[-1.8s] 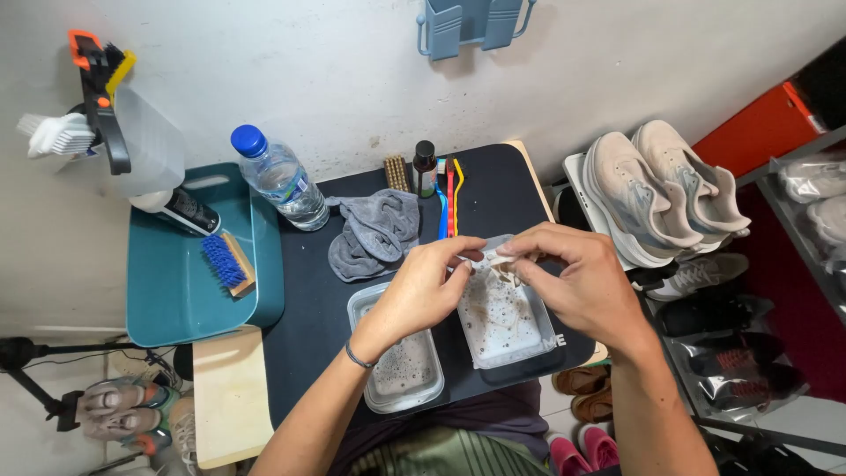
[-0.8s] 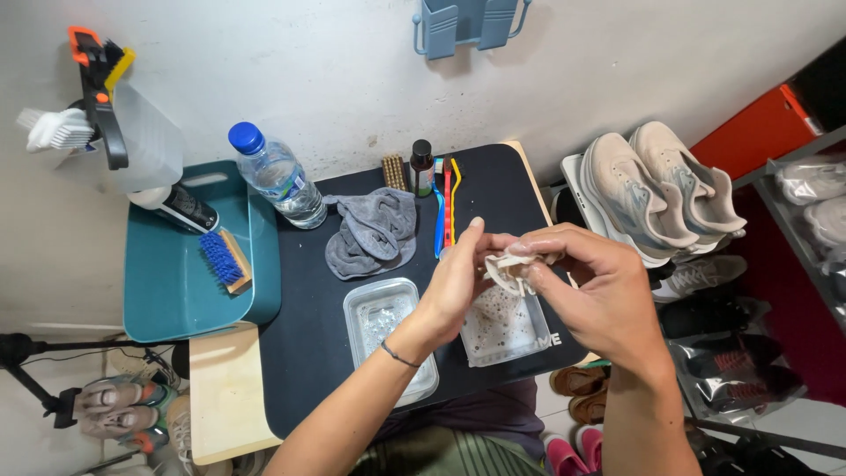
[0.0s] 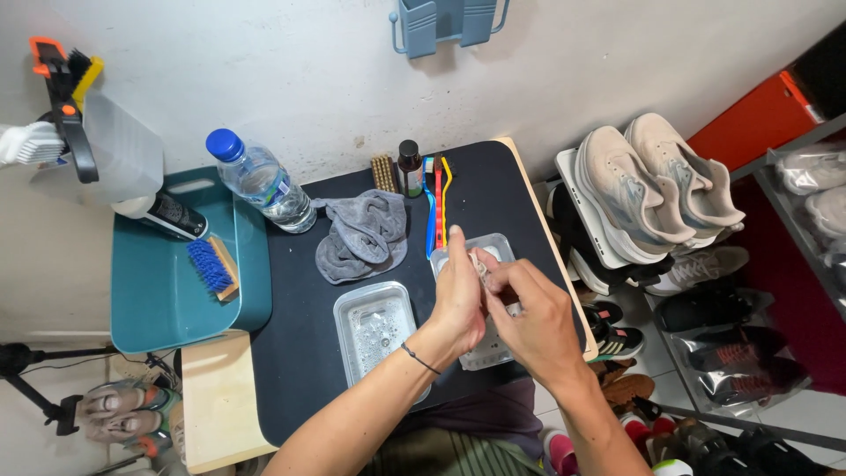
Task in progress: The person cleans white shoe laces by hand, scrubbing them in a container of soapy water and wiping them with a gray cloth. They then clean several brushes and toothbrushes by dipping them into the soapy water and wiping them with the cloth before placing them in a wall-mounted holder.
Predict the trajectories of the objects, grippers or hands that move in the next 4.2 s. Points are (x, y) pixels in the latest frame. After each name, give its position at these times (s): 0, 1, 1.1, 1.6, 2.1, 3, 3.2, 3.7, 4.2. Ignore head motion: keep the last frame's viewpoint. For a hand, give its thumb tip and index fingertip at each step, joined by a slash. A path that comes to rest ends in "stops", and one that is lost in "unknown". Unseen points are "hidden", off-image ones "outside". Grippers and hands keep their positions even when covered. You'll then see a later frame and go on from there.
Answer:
white shoelace: (480, 267) hidden hidden hidden hidden hidden hidden hidden (416, 272)
left hand: (459, 233)/(496, 268) (509, 243)/(516, 289) (507, 244)/(517, 285) (502, 241)/(508, 278) (495, 241)/(507, 275) (476, 231)/(496, 260) (470, 232)/(492, 262) (470, 233)/(488, 273) (395, 229)/(420, 245)
right hand: (489, 287)/(488, 292) (540, 249)/(542, 244) (540, 246)/(545, 242) (556, 241)/(548, 238) (558, 243)/(540, 236) (509, 263)/(498, 248) (505, 269)/(492, 249) (523, 267)/(507, 254) (447, 198)/(431, 189)

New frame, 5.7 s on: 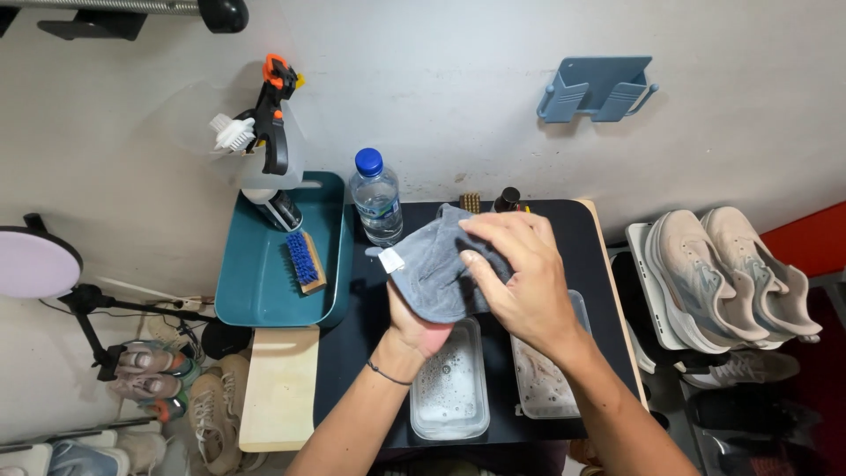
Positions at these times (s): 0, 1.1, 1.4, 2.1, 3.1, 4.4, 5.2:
gray cloth: (436, 268) (464, 249) (442, 255) (444, 256) (443, 262) (463, 259) (443, 262)
left hand: (412, 240)/(450, 226) (424, 207)/(447, 185) (460, 216)/(461, 196) (442, 216)/(453, 253) (485, 290)/(492, 250) (425, 225)/(456, 196) (443, 223)/(454, 252)
right hand: (466, 253)/(462, 225) (495, 225)/(492, 242) (473, 254)/(514, 204) (497, 248)/(501, 215) (416, 281)/(428, 254) (468, 242)/(473, 211) (547, 249)/(506, 220)

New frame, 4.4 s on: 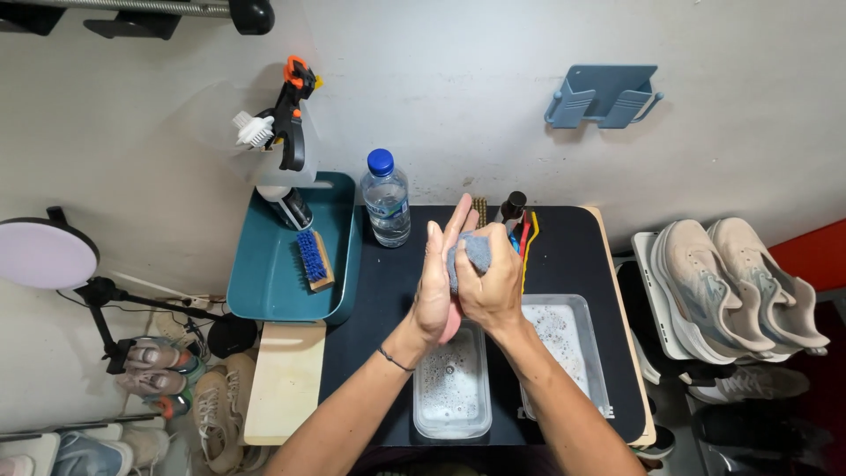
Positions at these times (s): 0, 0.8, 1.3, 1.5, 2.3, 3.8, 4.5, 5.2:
gray cloth: (469, 259) (449, 262) (448, 259) (446, 257) (444, 257) (450, 234) (447, 261) (441, 272)
left hand: (433, 223)/(464, 196) (450, 223)/(460, 252) (441, 214)/(450, 245) (437, 210)/(447, 243) (432, 215)/(441, 240) (455, 244)/(437, 198) (443, 272)/(434, 236) (411, 255)/(407, 265)
right hand: (475, 241)/(480, 211) (552, 250)/(513, 221) (530, 239)/(499, 227) (531, 239)/(498, 228) (518, 238)/(487, 230) (456, 203)/(459, 186) (476, 253)/(464, 234) (476, 251)/(456, 253)

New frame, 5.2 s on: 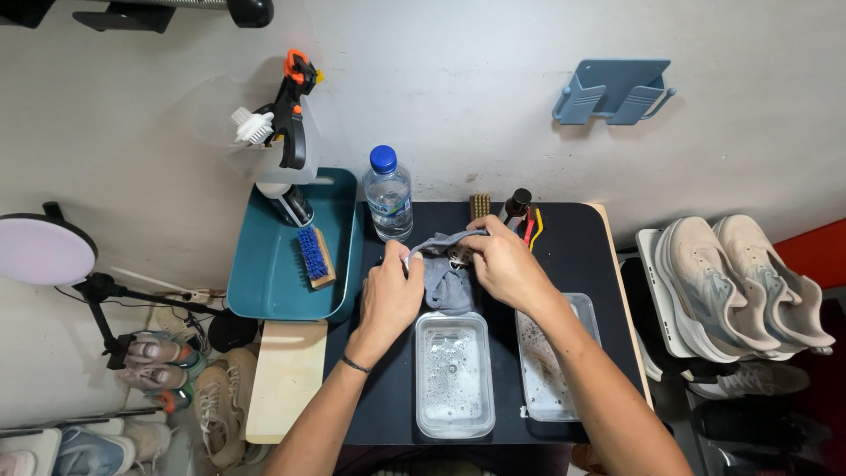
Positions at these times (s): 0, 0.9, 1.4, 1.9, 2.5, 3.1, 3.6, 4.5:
white shoelace: (456, 258) (474, 266) (525, 217) (583, 212) (628, 205) (657, 182) (668, 192) (594, 245)
left hand: (414, 254)/(409, 264) (423, 264)/(414, 255) (515, 254)/(505, 209) (536, 222)/(532, 239) (650, 168)/(667, 168) (601, 258)/(617, 205) (636, 212)/(640, 228) (566, 250)/(567, 246)
right hand: (480, 251)/(460, 252) (480, 233)/(473, 237) (551, 184)/(538, 191) (770, 149)/(760, 157) (556, 272)/(552, 230) (693, 161)/(679, 176) (708, 171)/(691, 187) (593, 252)/(598, 234)

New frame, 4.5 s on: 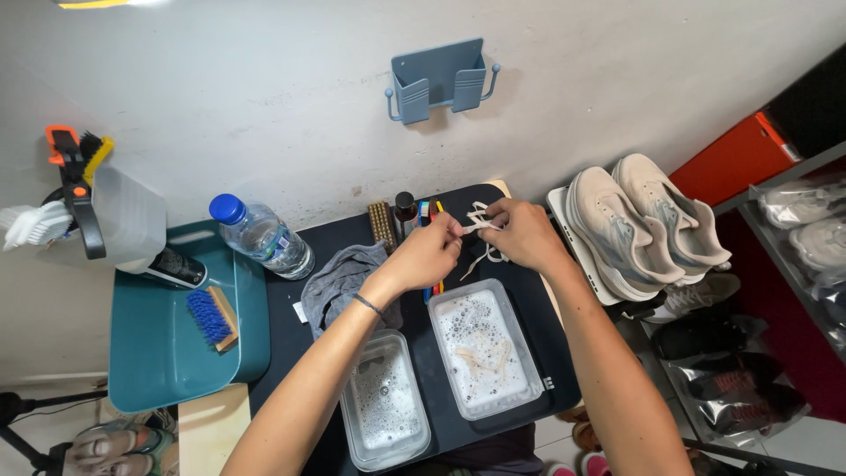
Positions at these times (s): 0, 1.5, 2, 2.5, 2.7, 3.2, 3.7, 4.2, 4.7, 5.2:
white shoelace: (481, 357) (467, 360) (470, 355) (461, 345) (458, 343) (445, 337) (449, 344) (461, 343) (452, 342) (459, 336)
left hand: (455, 243)/(459, 237) (429, 345)/(438, 334) (433, 345)/(445, 336) (439, 346)/(451, 336) (444, 344)/(453, 336) (429, 342)/(439, 335) (434, 344)/(443, 336) stops
right hand: (486, 236)/(490, 215) (480, 368)/(473, 358) (491, 350)/(483, 348) (475, 348)/(471, 339) (477, 343)/(468, 318) (469, 358)/(466, 351) (477, 361)/(464, 350) (479, 349)/(472, 340) (471, 360)/(461, 342) (479, 356)/(468, 338)

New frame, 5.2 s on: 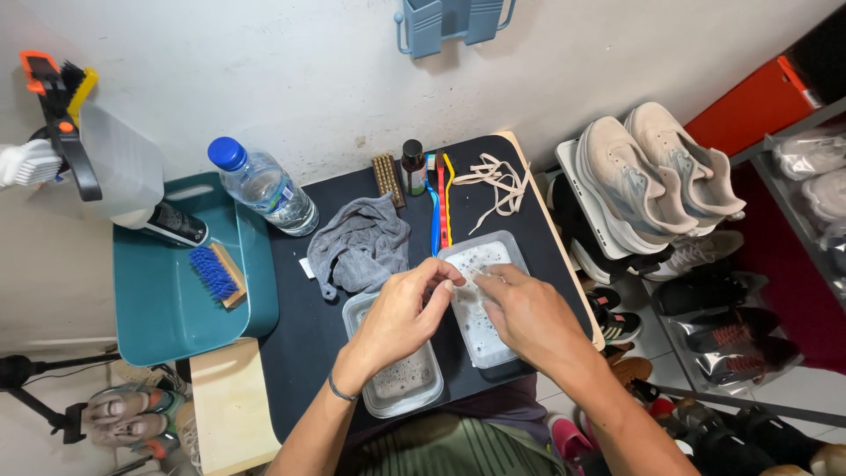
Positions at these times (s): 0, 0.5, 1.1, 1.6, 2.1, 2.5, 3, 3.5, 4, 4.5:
white shoelace: (472, 284) (473, 296) (499, 286) (499, 286) (504, 283) (497, 277) (496, 270) hidden hidden hidden
left hand: (449, 287)/(460, 284) (456, 276)/(465, 274) (470, 244)/(483, 257) (470, 235)/(488, 252) (489, 219)/(521, 239) (498, 231)/(517, 249) (500, 244)/(511, 262) (494, 243)/(519, 264) (510, 240)/(516, 298) (505, 256)/(514, 281)
right hand: (491, 304)/(480, 288) (490, 304)/(478, 303) (512, 292)/(492, 287) (511, 287)/(494, 278) (514, 289)/(502, 277) (503, 278)/(503, 267) (498, 286)/(499, 283) (553, 270)/(554, 280) (551, 249)/(557, 247) (561, 240)/(544, 236)

